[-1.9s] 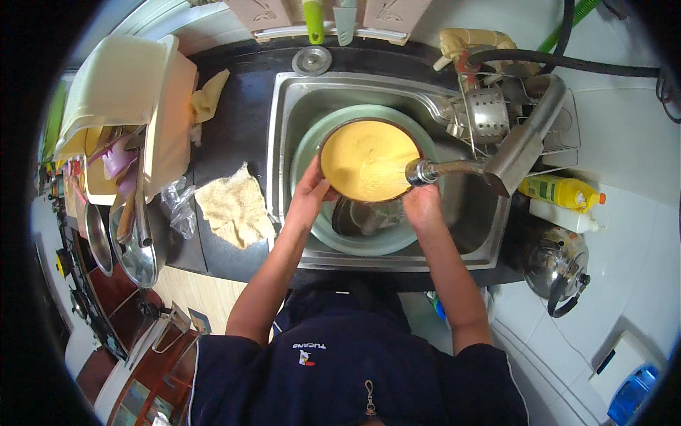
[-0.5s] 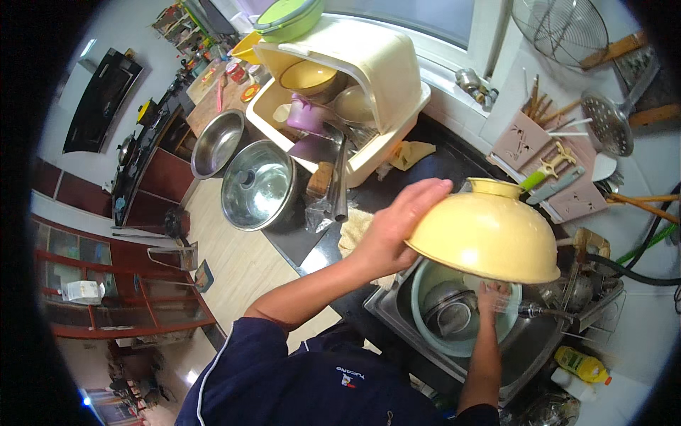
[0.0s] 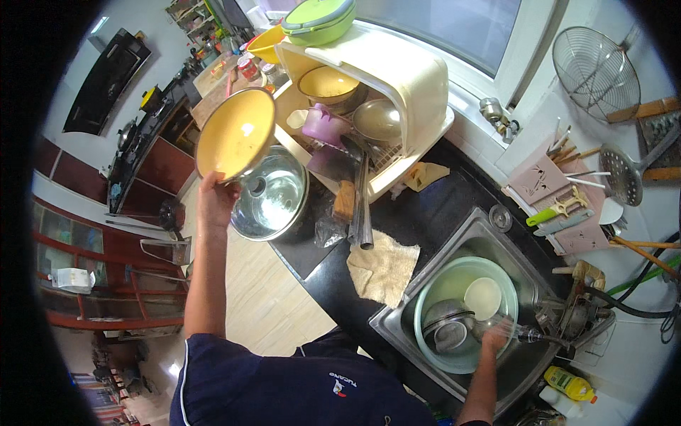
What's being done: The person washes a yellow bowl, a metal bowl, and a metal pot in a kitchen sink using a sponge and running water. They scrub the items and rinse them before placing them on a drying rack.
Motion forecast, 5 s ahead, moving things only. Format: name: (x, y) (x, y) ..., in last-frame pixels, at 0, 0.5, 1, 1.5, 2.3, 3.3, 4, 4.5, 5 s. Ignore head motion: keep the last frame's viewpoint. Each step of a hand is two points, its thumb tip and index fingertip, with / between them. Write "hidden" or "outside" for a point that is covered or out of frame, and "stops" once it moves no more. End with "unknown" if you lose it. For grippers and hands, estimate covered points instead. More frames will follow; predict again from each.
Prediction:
yellow enamel bowl: (236, 135) (288, 87) (317, 76) (336, 92) stops
small steel bowl: (490, 328) (488, 347) (491, 345) (510, 336) (494, 308) (474, 301) (487, 317) (487, 324) (493, 327)
left hand: (217, 173)/(226, 169) (268, 87)/(276, 96) (314, 73)/(312, 81) (285, 89)/(288, 92) (487, 311)/(489, 296) (465, 308)/(467, 281) (482, 313)/(482, 295) (479, 324)/(476, 308) (487, 335)/(486, 312)
right hand: (490, 325)/(504, 318) (498, 347)/(511, 336) (500, 351)/(511, 346) (505, 353)/(522, 349) (438, 346)/(450, 332) (442, 346)/(452, 334) (490, 354)/(488, 359) (498, 355)/(491, 353) (496, 335)/(498, 333)

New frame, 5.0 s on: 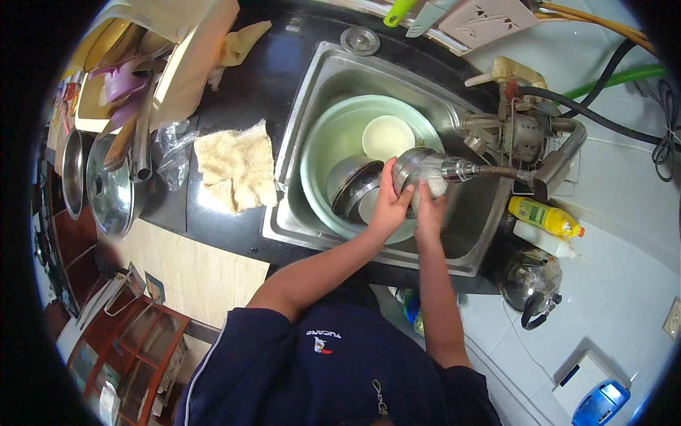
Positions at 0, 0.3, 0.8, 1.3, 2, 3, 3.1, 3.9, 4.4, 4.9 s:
small steel bowl: (417, 174) (411, 167) (406, 181) (408, 159) (414, 152) (412, 154) (403, 158) (418, 154) (405, 161) (406, 184)
gray dishcloth: (432, 180) (418, 180) (420, 179) (413, 179) (409, 174) (408, 173) (411, 168) (410, 182) (409, 176) (394, 180)
left hand: (411, 186)/(396, 159) (390, 183)/(388, 148) (387, 189)/(382, 159) (399, 178)/(383, 149) (400, 168)/(388, 133) (399, 169)/(391, 130) (389, 174)/(387, 138) (407, 179)/(391, 137) (397, 186)/(384, 143) (397, 194)/(388, 174)
right hand: (426, 182)/(429, 178) (401, 179)/(408, 174) (412, 184)/(424, 180) (398, 179)/(399, 177) (401, 167)/(400, 164) (402, 168)/(407, 162) (406, 169)/(409, 161) (408, 177)/(408, 171) (405, 180)/(412, 173) (395, 192)/(394, 175)

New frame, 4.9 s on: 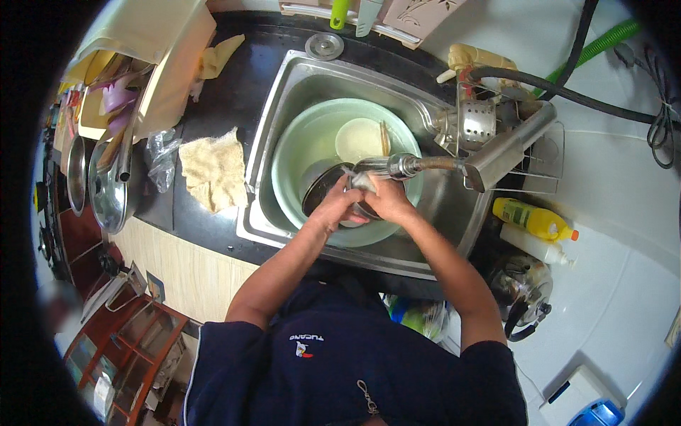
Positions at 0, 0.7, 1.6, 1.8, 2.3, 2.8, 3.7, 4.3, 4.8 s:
small steel bowl: (375, 185) (379, 183) (368, 171) (377, 173) (382, 183) (383, 169) (377, 165) (377, 197) (382, 189)
gray dishcloth: (363, 182) (366, 189) (421, 178) (369, 171) (373, 185) (374, 160) (404, 196) (408, 193) (380, 165)
left hand: (362, 195)/(359, 176) (353, 172)/(367, 175) (362, 184)/(366, 168) (370, 192)/(377, 173) (377, 201)/(384, 186) (366, 167)/(373, 160) (345, 158)/(361, 153) (358, 192)/(367, 189) (379, 197)/(389, 187)
right hand: (363, 194)/(364, 177) (356, 205)/(362, 181) (405, 170)/(416, 163) (370, 195)/(383, 176) (371, 190)/(380, 166) (363, 189)/(379, 172) (423, 186)/(413, 168) (418, 164)/(398, 160) (389, 173)/(392, 155)

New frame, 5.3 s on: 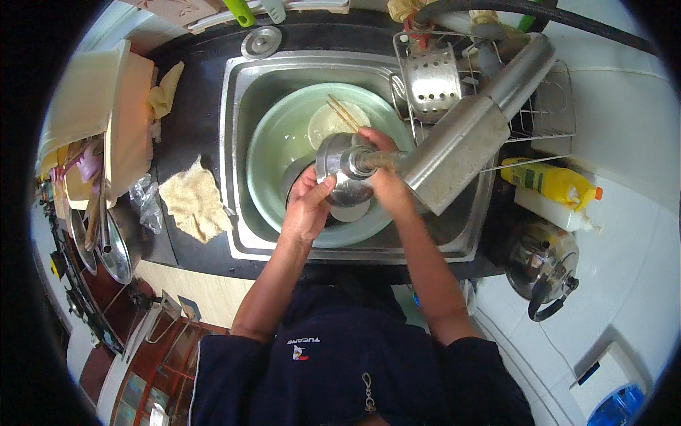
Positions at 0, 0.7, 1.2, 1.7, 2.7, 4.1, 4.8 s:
small steel bowl: (347, 169) (343, 167) (350, 163) (362, 179) (359, 160) (271, 153) hidden
gray dishcloth: (364, 168) (379, 185) (388, 182) (394, 171) (395, 166) (352, 157) (368, 167)
left hand: (332, 175)/(338, 161) (308, 167)/(317, 156) (304, 163)/(316, 155) (353, 222)/(348, 184) (336, 198)/(355, 180) (234, 181)/(237, 147) unknown
right hand: (364, 162)/(365, 141) (388, 161)/(376, 149) (409, 159)/(386, 143) (401, 140)/(371, 139) (378, 172)/(390, 148) (364, 132)/(347, 136) (384, 147)/(365, 148)

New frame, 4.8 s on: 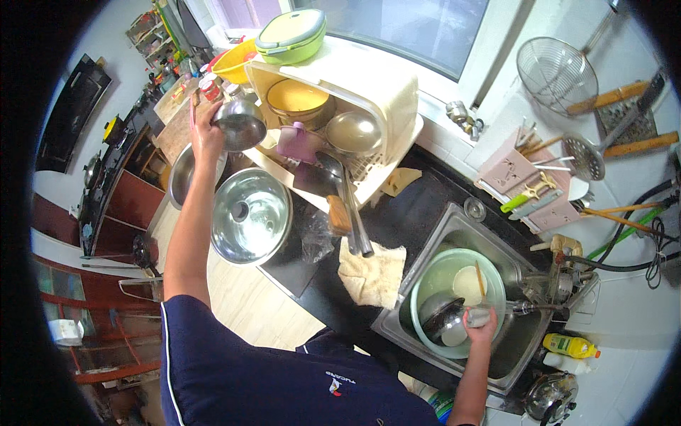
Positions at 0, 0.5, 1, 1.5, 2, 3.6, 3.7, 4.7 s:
small steel bowl: (238, 125) (297, 104) (309, 110) stops
gray dishcloth: (478, 316) (479, 320) (485, 333) (476, 330) (476, 335) (465, 326) (475, 323) (476, 304)
wide steel pot: (441, 316) (441, 316) (441, 316) (441, 316) (443, 308) (464, 298) (465, 299) (467, 306)
left hand: (213, 122)/(218, 101) (275, 93)/(277, 98) (238, 108)/(242, 107) (414, 335)/(419, 324) (447, 320)/(462, 309) (447, 315)/(445, 293) (448, 316)/(446, 292) (453, 321)/(447, 293)
right hand: (494, 308)/(481, 304) (496, 311)/(485, 307) (494, 319)/(494, 320) (478, 320)/(478, 318) (482, 328)/(478, 324) (468, 329)/(470, 321) (472, 325)/(475, 317) (471, 303)/(477, 302)

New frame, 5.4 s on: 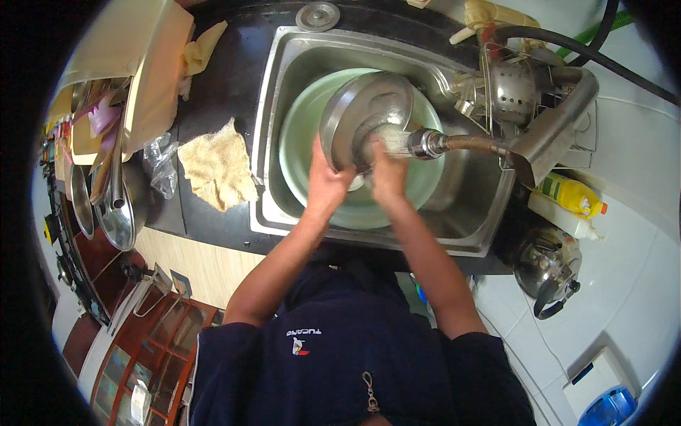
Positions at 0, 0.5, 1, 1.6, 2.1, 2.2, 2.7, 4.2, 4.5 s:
gray dishcloth: (378, 144) (366, 154) (392, 132) (364, 163) (389, 139) (378, 161) (372, 158) (367, 198) (369, 141)
wide steel pot: (366, 120) (372, 118) (368, 125) (376, 123) (369, 131) (371, 118) (374, 128) (373, 169) (372, 169)
left hand: (346, 166)/(329, 125) (342, 158)/(336, 130) (339, 154)/(337, 131) (343, 156)/(336, 127) (340, 159)/(336, 131) (347, 158)/(338, 127) (344, 160)/(341, 138) (348, 183)/(349, 161) (352, 189)/(348, 160)
right hand: (372, 141)/(381, 135) (365, 139)/(372, 137) (383, 133)/(391, 128) (364, 147)/(366, 149) (386, 138)/(388, 136) (378, 140)/(377, 142) (374, 147)/(379, 147) (374, 201)/(359, 189) (382, 153)/(377, 140)

